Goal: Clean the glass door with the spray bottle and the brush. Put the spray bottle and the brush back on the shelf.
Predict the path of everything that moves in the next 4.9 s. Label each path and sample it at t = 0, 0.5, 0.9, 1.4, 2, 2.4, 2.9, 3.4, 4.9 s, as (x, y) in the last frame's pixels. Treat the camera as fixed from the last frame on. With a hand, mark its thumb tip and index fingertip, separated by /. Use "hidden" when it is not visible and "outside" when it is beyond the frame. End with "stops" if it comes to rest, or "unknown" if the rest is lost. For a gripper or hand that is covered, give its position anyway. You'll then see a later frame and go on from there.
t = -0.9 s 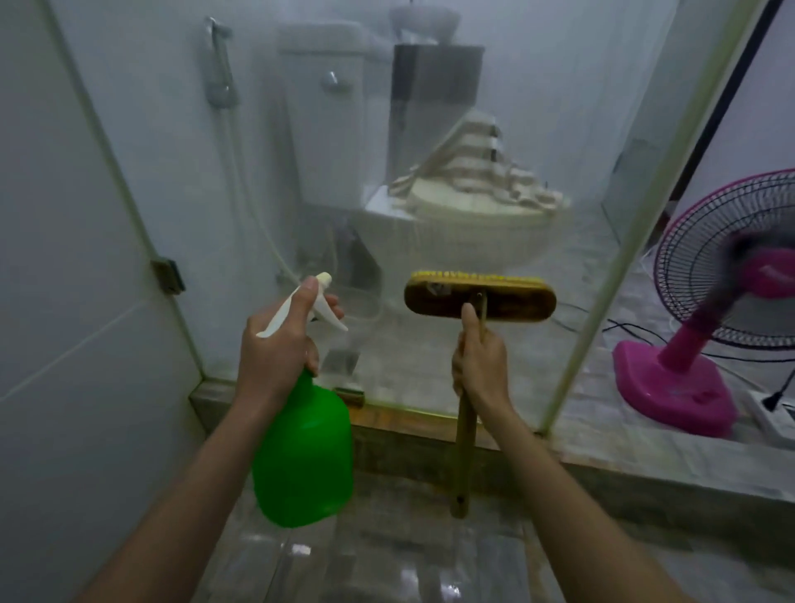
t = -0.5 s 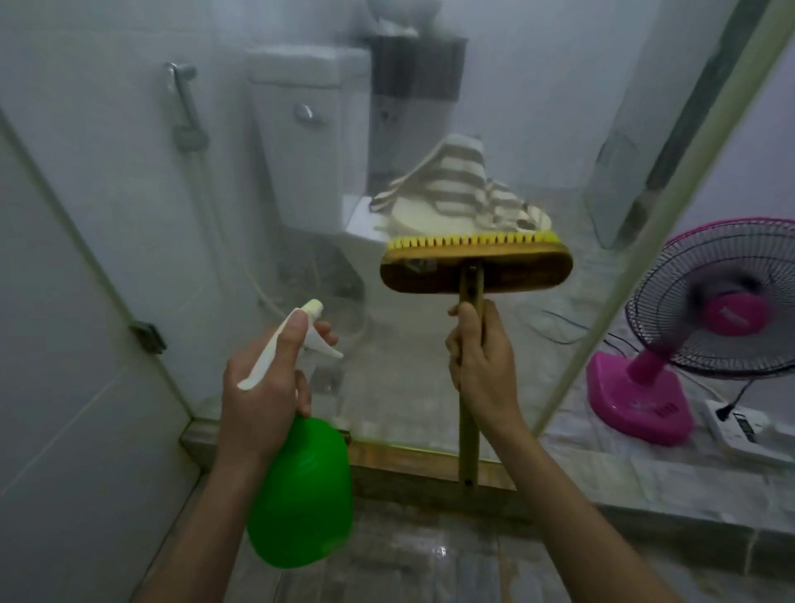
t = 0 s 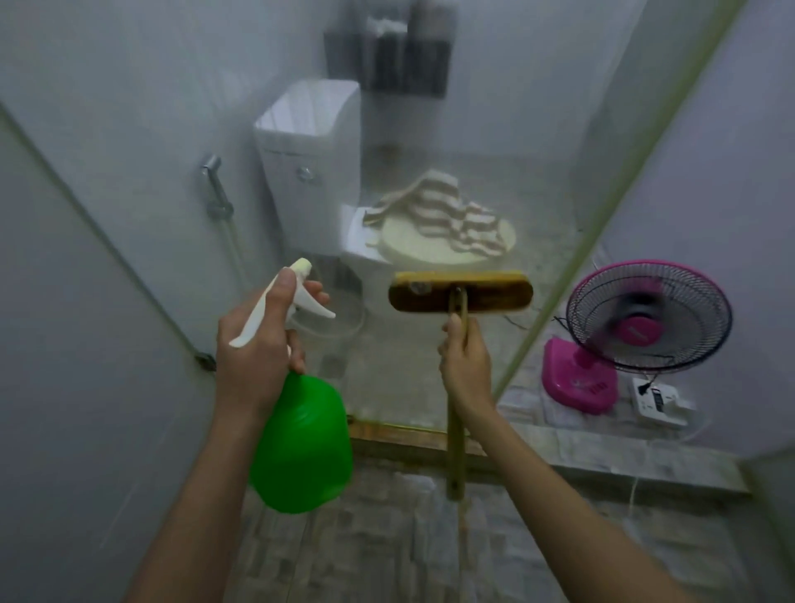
green spray bottle: (299, 416) (194, 273) hidden hidden hidden hidden hidden hidden hidden
wooden scrub brush with yellow bristles: (460, 311) (477, 30) outside outside outside outside outside outside hidden
left hand: (283, 271)/(312, 270) outside unknown
right hand: (454, 317)/(440, 326) (467, 46)/(455, 78) outside/(481, 3) outside outside outside outside outside unknown

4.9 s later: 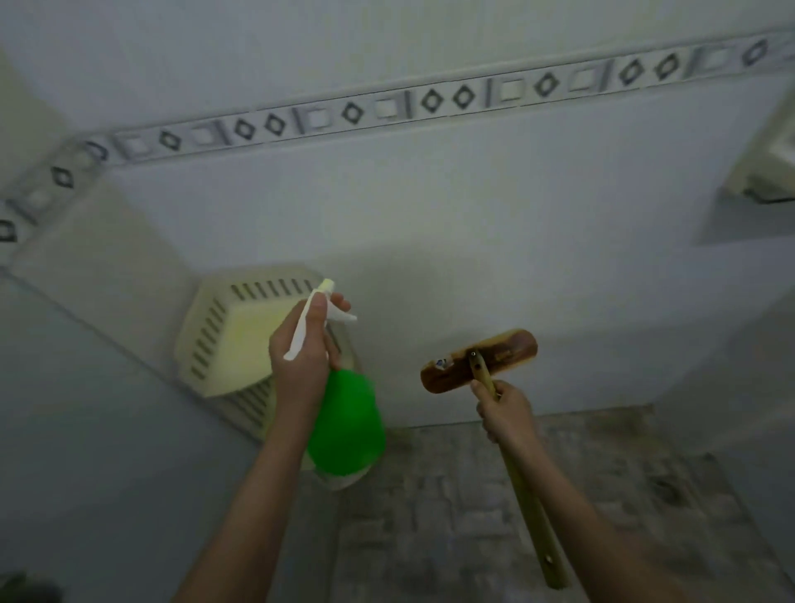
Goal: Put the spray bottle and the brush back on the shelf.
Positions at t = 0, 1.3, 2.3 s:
green spray bottle: (342, 402) (222, 311) (221, 302)
wooden scrub brush with yellow bristles: (484, 378) (300, 394) (294, 394)
left hand: (313, 294)/(347, 307) (198, 261)/(186, 257) (211, 286)/(186, 279)
right hand: (473, 382)/(474, 400) (303, 391)/(308, 393) (320, 387)/(300, 378)

